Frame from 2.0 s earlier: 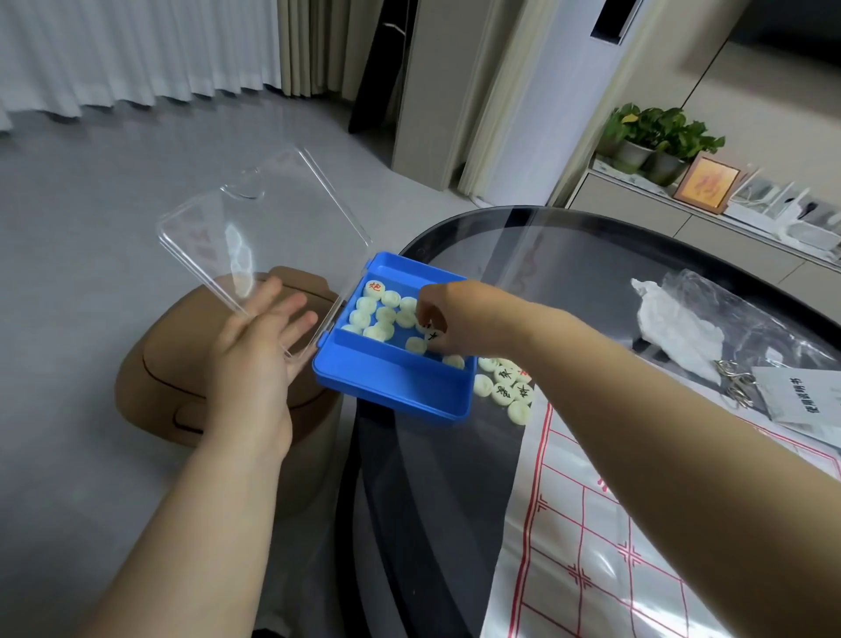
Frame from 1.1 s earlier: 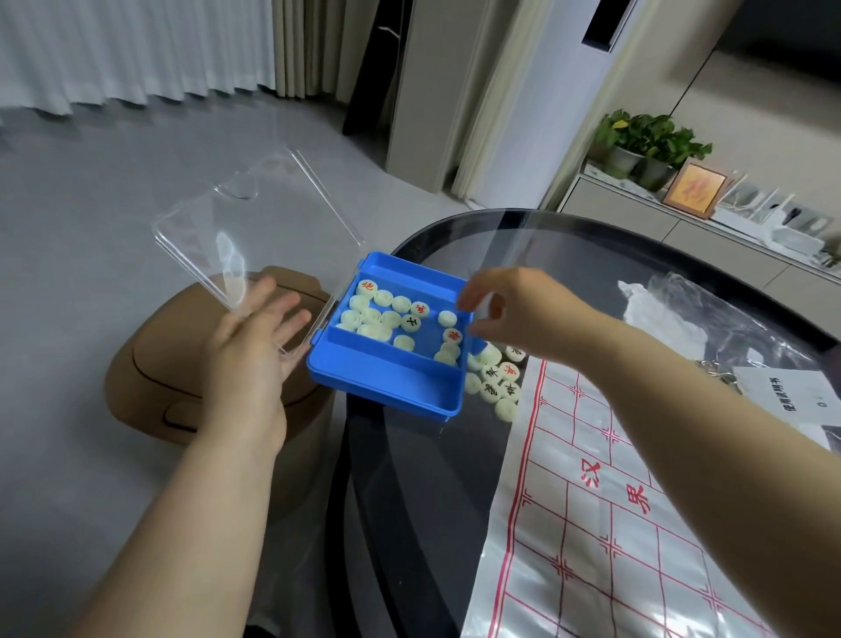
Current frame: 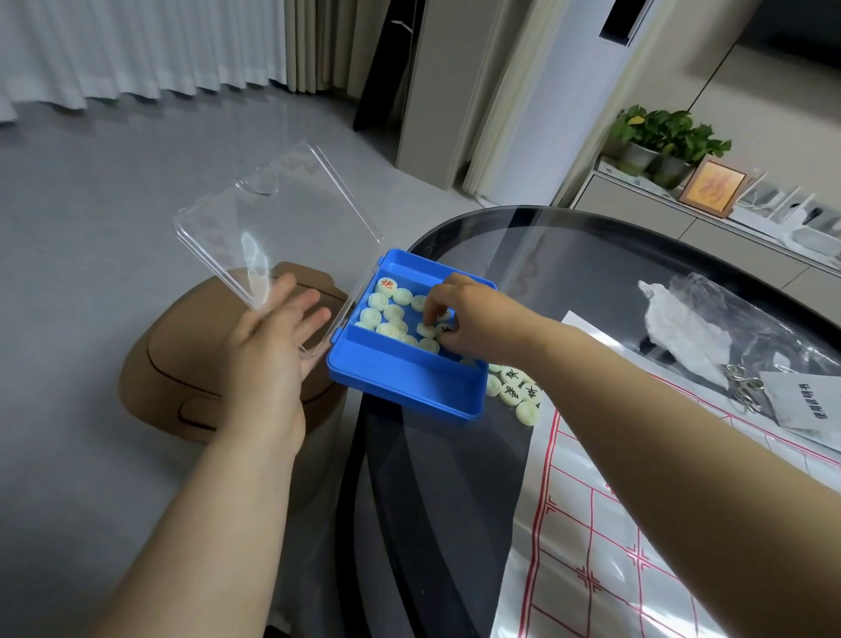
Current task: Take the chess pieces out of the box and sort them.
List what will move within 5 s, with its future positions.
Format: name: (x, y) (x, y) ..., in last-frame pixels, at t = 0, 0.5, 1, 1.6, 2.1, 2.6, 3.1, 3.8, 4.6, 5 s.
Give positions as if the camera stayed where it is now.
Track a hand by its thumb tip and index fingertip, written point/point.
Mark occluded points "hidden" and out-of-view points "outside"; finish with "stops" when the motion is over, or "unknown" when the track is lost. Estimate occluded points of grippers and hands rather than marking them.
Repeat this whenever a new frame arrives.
round chess piece with black character: (443, 325) (447, 330) (527, 330) hidden hidden hidden hidden hidden hidden hidden
round chess piece with red character: (436, 308) (436, 308) (436, 308) (443, 302) (449, 297) hidden hidden hidden hidden hidden
round pale chess piece: (462, 319) (462, 319) (462, 319) (462, 319) (462, 319) (462, 319) (462, 319) (437, 315) (489, 310) hidden
right hand: (435, 331)/(419, 318) (436, 336)/(422, 319) (529, 343)/(516, 327) (452, 326)/(410, 290) (446, 292)/(445, 290) (522, 324)/(518, 322) (475, 317)/(469, 311) (438, 313)/(421, 302) (474, 310)/(473, 304) (525, 354)/(517, 342)

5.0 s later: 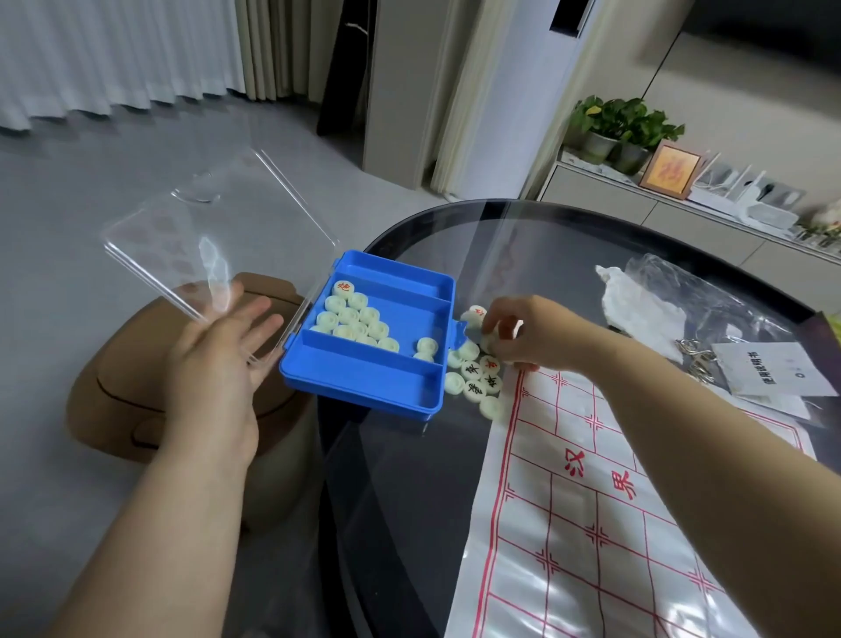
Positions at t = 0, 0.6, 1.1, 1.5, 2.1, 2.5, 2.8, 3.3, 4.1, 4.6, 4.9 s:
white chessboard sheet with red grid: (608, 497) (653, 515) (648, 501) stops
left hand: (245, 307)/(247, 276) (251, 321)/(261, 286) (253, 313)/(252, 281) (258, 310)/(252, 274) (257, 309)/(252, 275) (249, 309)/(250, 276) (242, 310)/(240, 280) stops
right hand: (483, 345)/(475, 334) (526, 375)/(536, 327) (418, 323)/(397, 292) (331, 319)/(326, 293) (370, 324)/(357, 311) (376, 317)/(367, 324) (436, 281)/(416, 279) (454, 305)/(437, 288) (399, 315)/(381, 299) (468, 318)/(458, 295) (414, 342)/(408, 309)

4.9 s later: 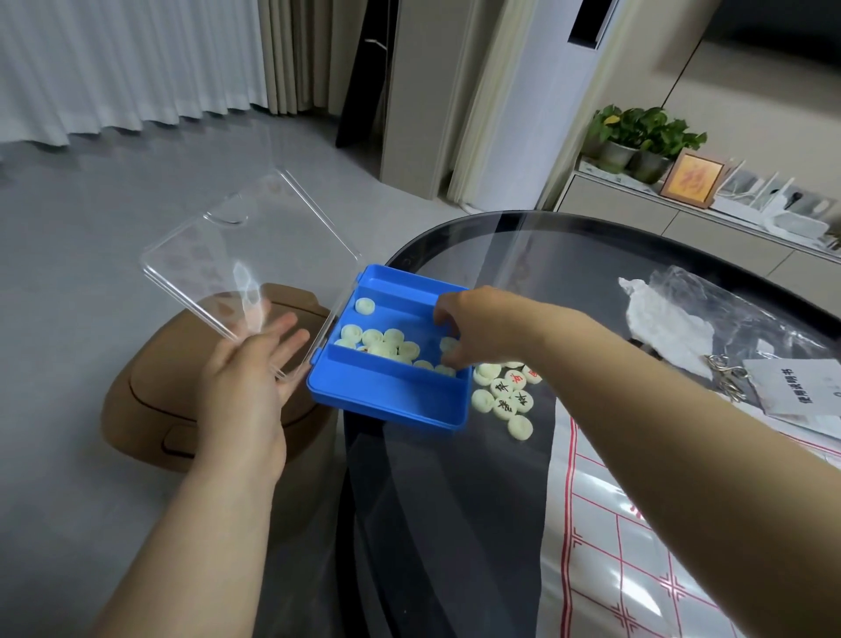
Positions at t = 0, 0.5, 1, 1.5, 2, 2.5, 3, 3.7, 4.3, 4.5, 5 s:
right hand: (438, 355)/(431, 323) (432, 323)/(419, 306) (422, 363)/(408, 333) (419, 352)/(409, 334) (503, 364)/(497, 344) (439, 352)/(433, 334) (502, 322)/(489, 307) (373, 354)/(362, 317) (389, 340)/(378, 319) (394, 338)/(382, 322) (389, 330)/(388, 330)

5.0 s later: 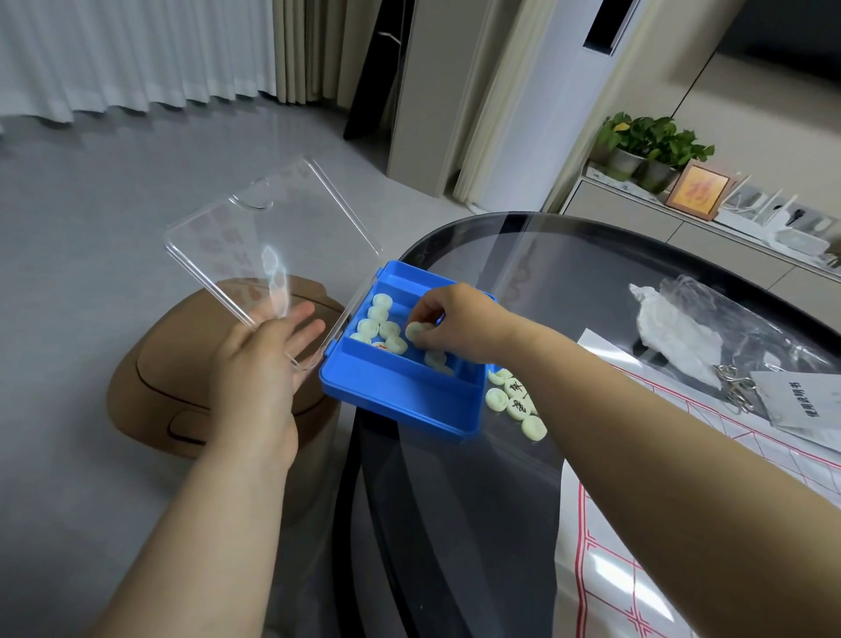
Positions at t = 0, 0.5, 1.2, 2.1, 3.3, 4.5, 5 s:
round pale chess piece: (382, 301) (382, 301) (382, 301) (382, 301) (382, 301) (411, 335) (427, 337)
round pale chess piece: (417, 332) (531, 342) hidden hidden hidden hidden hidden
round pale chess piece: (435, 357) (435, 357) (435, 357) (435, 340) (519, 337) hidden hidden
right hand: (405, 325)/(402, 325) (532, 338)/(518, 324) (525, 345)/(515, 329) (432, 325)/(415, 323) (520, 335)/(510, 326) (415, 343)/(388, 332) (422, 351)/(404, 340)

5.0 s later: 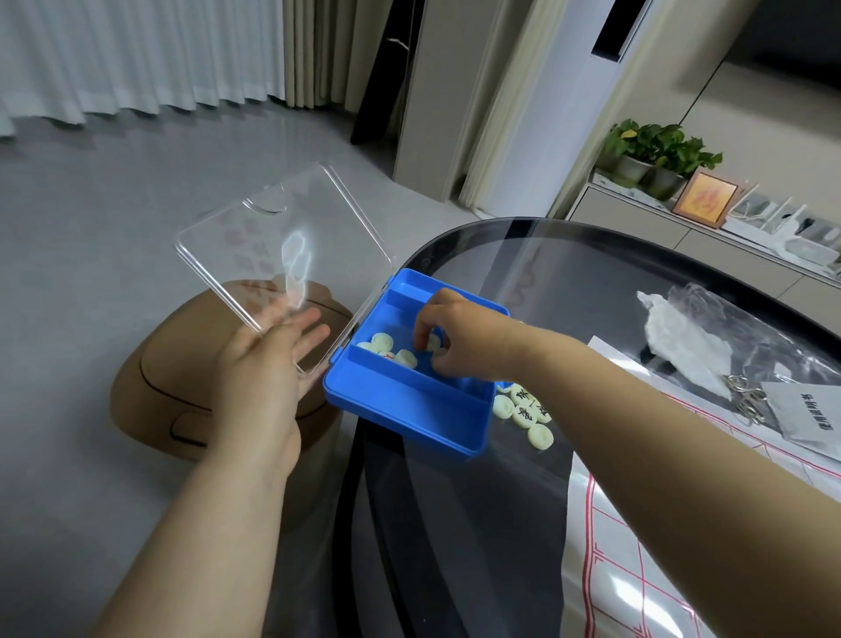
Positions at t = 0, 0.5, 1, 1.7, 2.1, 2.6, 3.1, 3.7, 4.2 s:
round pale chess piece: (432, 342) (431, 329) (429, 333) (429, 333) (430, 335) (423, 356) hidden hidden hidden
right hand: (427, 356)/(409, 344) (420, 348)/(426, 316) (444, 333)/(431, 320) (531, 330)/(523, 319) (458, 326)/(420, 315) (417, 354)/(391, 337) (400, 345)/(381, 331) (547, 368)/(544, 354) (552, 355)/(538, 329)

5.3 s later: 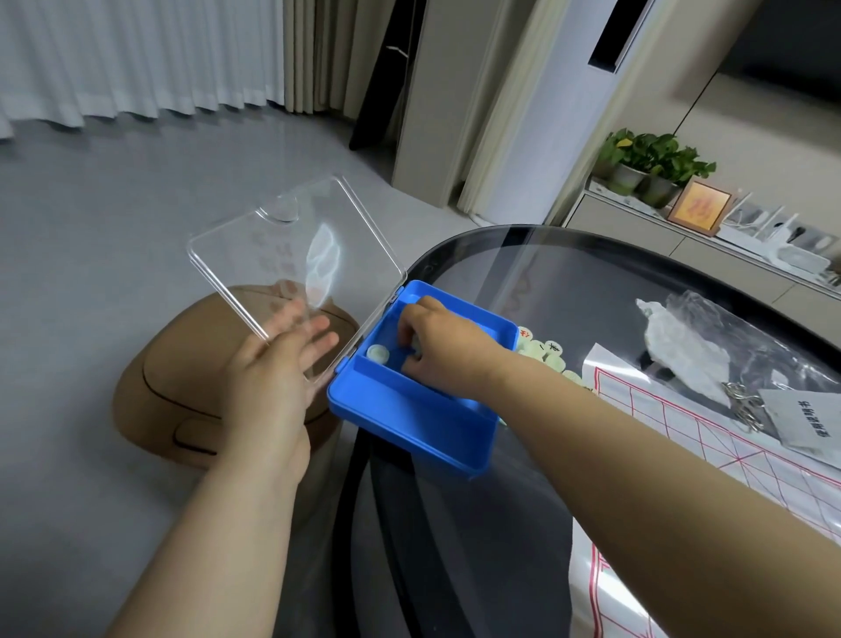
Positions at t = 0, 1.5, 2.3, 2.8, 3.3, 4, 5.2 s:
blue plastic box with clear hinged lid: (422, 376) (422, 383) (418, 371) (419, 382) (421, 377) (421, 377) (431, 355)
round chess piece with red character: (396, 366) (396, 366) (396, 366) (434, 372) (546, 363) hidden hidden
left hand: (301, 320)/(309, 292) (301, 322)/(311, 295) (301, 322)/(305, 290) (293, 323)/(302, 292) (292, 326)/(301, 292) (300, 322)/(309, 293) (311, 334)/(293, 294)
right hand: (401, 353)/(400, 339) (442, 369)/(426, 357) (437, 377)/(414, 357) (425, 366)/(406, 362) (540, 368)/(528, 348) (379, 350)/(375, 346) (618, 384)/(592, 365)

